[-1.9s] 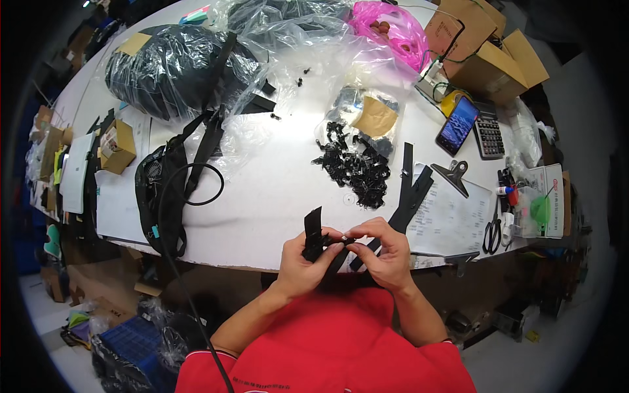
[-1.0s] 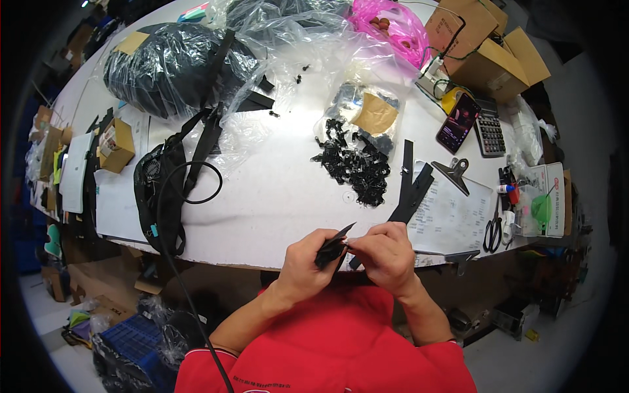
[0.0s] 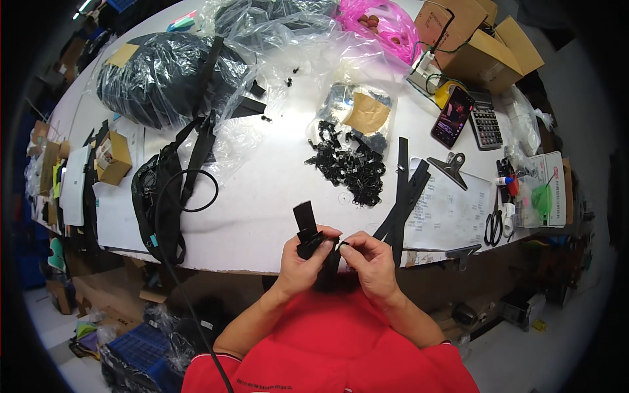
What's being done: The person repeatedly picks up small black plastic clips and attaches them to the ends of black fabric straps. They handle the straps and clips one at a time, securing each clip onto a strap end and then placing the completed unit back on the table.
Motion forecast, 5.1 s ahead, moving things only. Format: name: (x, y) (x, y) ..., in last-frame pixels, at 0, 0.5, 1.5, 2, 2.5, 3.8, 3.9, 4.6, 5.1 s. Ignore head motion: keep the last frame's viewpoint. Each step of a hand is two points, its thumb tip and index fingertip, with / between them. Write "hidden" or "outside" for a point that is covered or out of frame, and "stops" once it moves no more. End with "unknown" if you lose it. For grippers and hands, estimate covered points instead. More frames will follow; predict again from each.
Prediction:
bunch of black fabric straps: (309, 239) (314, 246) (306, 243) (306, 245) (318, 226) (314, 250) (308, 247) (307, 242) (292, 233)
black fabric strap: (333, 259) (331, 263) (333, 257) (339, 264) (352, 242) (388, 182) stops
black fabric strap: hidden hidden hidden hidden hidden (330, 247) (324, 255) (323, 252) (315, 246)
left hand: (329, 244)/(336, 237) (330, 247)/(339, 240) (325, 245)/(330, 243) (327, 247)/(328, 243) (331, 232)/(339, 227) (327, 244)/(327, 242) (324, 241)/(322, 241) (314, 233)/(309, 234) (313, 231)/(313, 229)
right hand: (343, 249)/(342, 247) (342, 252)/(342, 252) (337, 249)/(338, 248) (338, 253)/(344, 245) (346, 262)/(355, 259) (339, 245)/(339, 240) (334, 244)/(336, 240) (323, 234)/(325, 228) (341, 188)/(342, 184)

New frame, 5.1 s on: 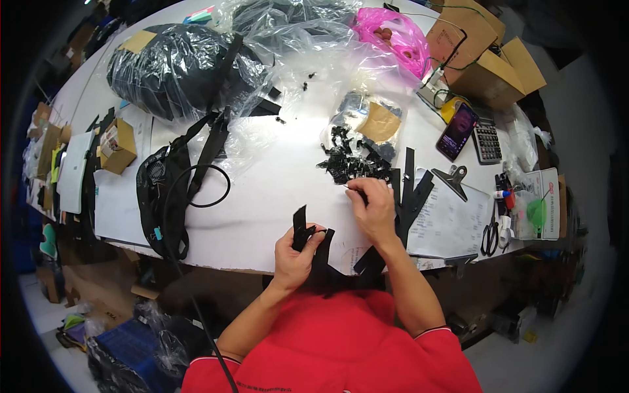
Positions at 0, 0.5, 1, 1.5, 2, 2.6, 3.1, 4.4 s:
bunch of black fabric straps: (301, 234) (305, 248) (314, 254) (324, 259) (308, 250) (310, 247) (311, 249) (306, 253)
black fabric strap: (323, 248) (331, 265) (333, 268) (337, 266) (332, 260) (333, 265) stops
small black clip: (349, 187) (342, 244) (342, 249) (343, 251) (348, 246) (340, 249) stops
left hand: (322, 233)/(321, 232) (331, 250)/(330, 243) (335, 253)/(333, 247) (337, 253)/(334, 246) (329, 247)/(332, 240) (330, 250)/(337, 243) (330, 248)/(335, 241) (329, 256)/(329, 250)
right hand: (350, 193)/(351, 189) (341, 250)/(349, 241) (345, 256)/(347, 245) (352, 253)/(350, 245) (349, 249)/(349, 244) (342, 255)/(342, 255) (338, 254)/(340, 252) (339, 252)/(343, 246)

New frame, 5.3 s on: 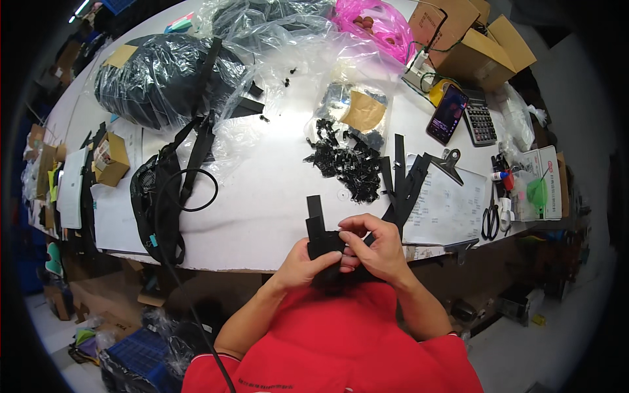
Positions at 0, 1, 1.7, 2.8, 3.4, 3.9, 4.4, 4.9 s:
bunch of black fabric straps: (317, 236) (305, 247) (300, 240) (313, 249) (309, 246) (311, 250) (317, 263) (320, 260)
black fabric strap: (334, 243) (327, 253) (329, 256) (334, 263) (330, 263) (332, 262) (334, 257) (336, 262)
small black clip: hidden (354, 169) (353, 231) (341, 246) stops
left hand: (335, 251)/(345, 241) (326, 243)/(324, 238) (328, 244)/(325, 237) (335, 248)/(333, 238) (332, 246)/(338, 240) (329, 247)/(334, 238) stops
right hand: (346, 237)/(346, 223) (357, 171)/(359, 167) (359, 232)/(354, 222) (350, 246)/(349, 238) (343, 251)/(341, 252) (337, 252)/(341, 252) (338, 248)/(339, 245) (342, 240)/(342, 241)

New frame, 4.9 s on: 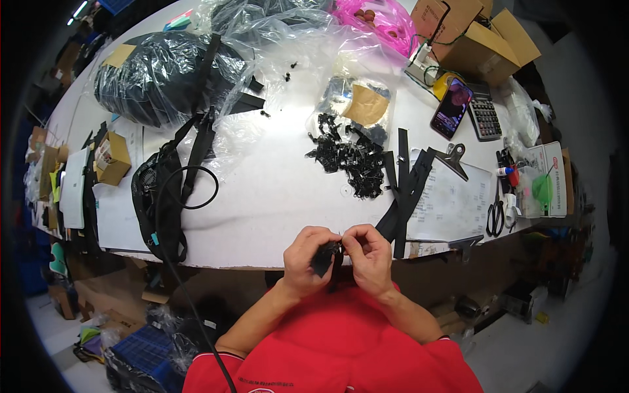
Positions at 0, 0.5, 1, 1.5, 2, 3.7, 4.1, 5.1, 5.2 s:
bunch of black fabric straps: (322, 257) (312, 236) (318, 239) (320, 229) (311, 238) (321, 257) (330, 259) (331, 253) (331, 252)
black fabric strap: (338, 260) (343, 261) (345, 262) (416, 180) (416, 180) hidden hidden hidden hidden
black fabric strap: hidden hidden hidden hidden (346, 240) (348, 265) (352, 270) stops
left hand: (333, 244)/(335, 237) (339, 243)/(340, 242) (340, 241)/(337, 240) (338, 240)/(347, 228) (340, 245)/(343, 236) (344, 256)/(340, 245) (347, 255)/(342, 246) stops
right hand: (345, 237)/(345, 239) (349, 248)/(349, 242) (344, 249)/(345, 243) (419, 197)/(431, 185) (360, 236)/(358, 225) (359, 252)/(358, 234) (357, 259)/(362, 232) (359, 257)/(362, 238) (359, 256)/(361, 240)

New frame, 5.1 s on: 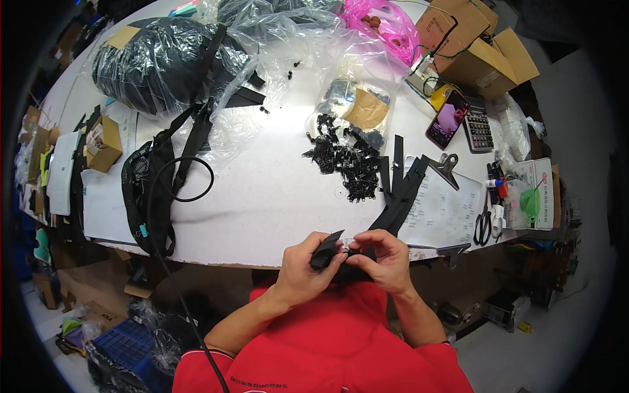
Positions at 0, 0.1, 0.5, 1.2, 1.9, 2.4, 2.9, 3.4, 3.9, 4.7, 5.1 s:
bunch of black fabric straps: (324, 253) (324, 252) (309, 248) (312, 248) (313, 250) (312, 252) (310, 259) (306, 246) (306, 245) (307, 250) (307, 264)
black fabric strap: (345, 269) (345, 269) (339, 264) (340, 266) (342, 265) (339, 270) (334, 264) (333, 264) stops
small black clip: (351, 250) (351, 249) (376, 221) (346, 246) (353, 246) (346, 251) (340, 249) stops
left hand: (342, 255)/(336, 244) (342, 254)/(336, 244) (337, 254)/(331, 241) (340, 251)/(335, 239) (339, 254)/(334, 240) (338, 254)/(334, 241) (333, 248)/(339, 242) (332, 247)/(337, 241) (331, 246)/(336, 240) (327, 247)/(335, 243) (326, 247)/(331, 242)
right hand: (352, 258)/(355, 239) (351, 257)/(355, 241) (380, 226)/(376, 213) (350, 254)/(355, 234) (354, 251)/(362, 222) (346, 260)/(353, 236) (342, 253)/(342, 245) (343, 254)/(342, 249) (339, 251)/(338, 249) stops

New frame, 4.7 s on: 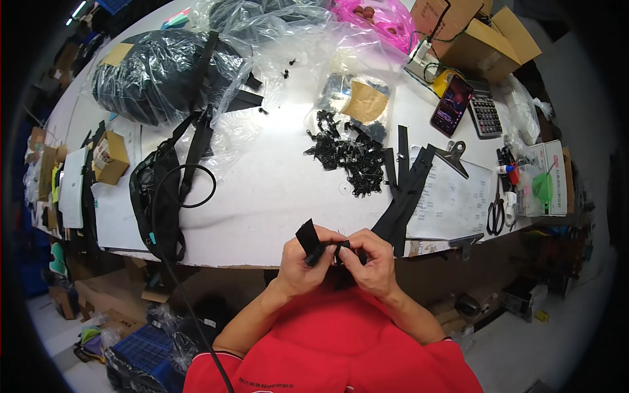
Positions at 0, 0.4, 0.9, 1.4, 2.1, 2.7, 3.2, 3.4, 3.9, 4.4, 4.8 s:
bunch of black fabric straps: (313, 249) (313, 262) (308, 251) (310, 252) (321, 259) (315, 237) (313, 236) (316, 230) (307, 240) (306, 258) (304, 257)
black fabric strap: (335, 263) (335, 264) (336, 266) (335, 266) (339, 255) (342, 267) (339, 255) (354, 242) (333, 232) (332, 255) (332, 254)
right hand: (342, 250)/(345, 249) (341, 250)/(343, 248) (342, 252)/(343, 251) (339, 252)/(339, 251) (342, 237)/(344, 236) (348, 249)/(350, 247) (332, 270)/(343, 266) (349, 260)/(357, 257) (340, 253)/(346, 241) (338, 253)/(339, 245) (338, 250)/(338, 243)

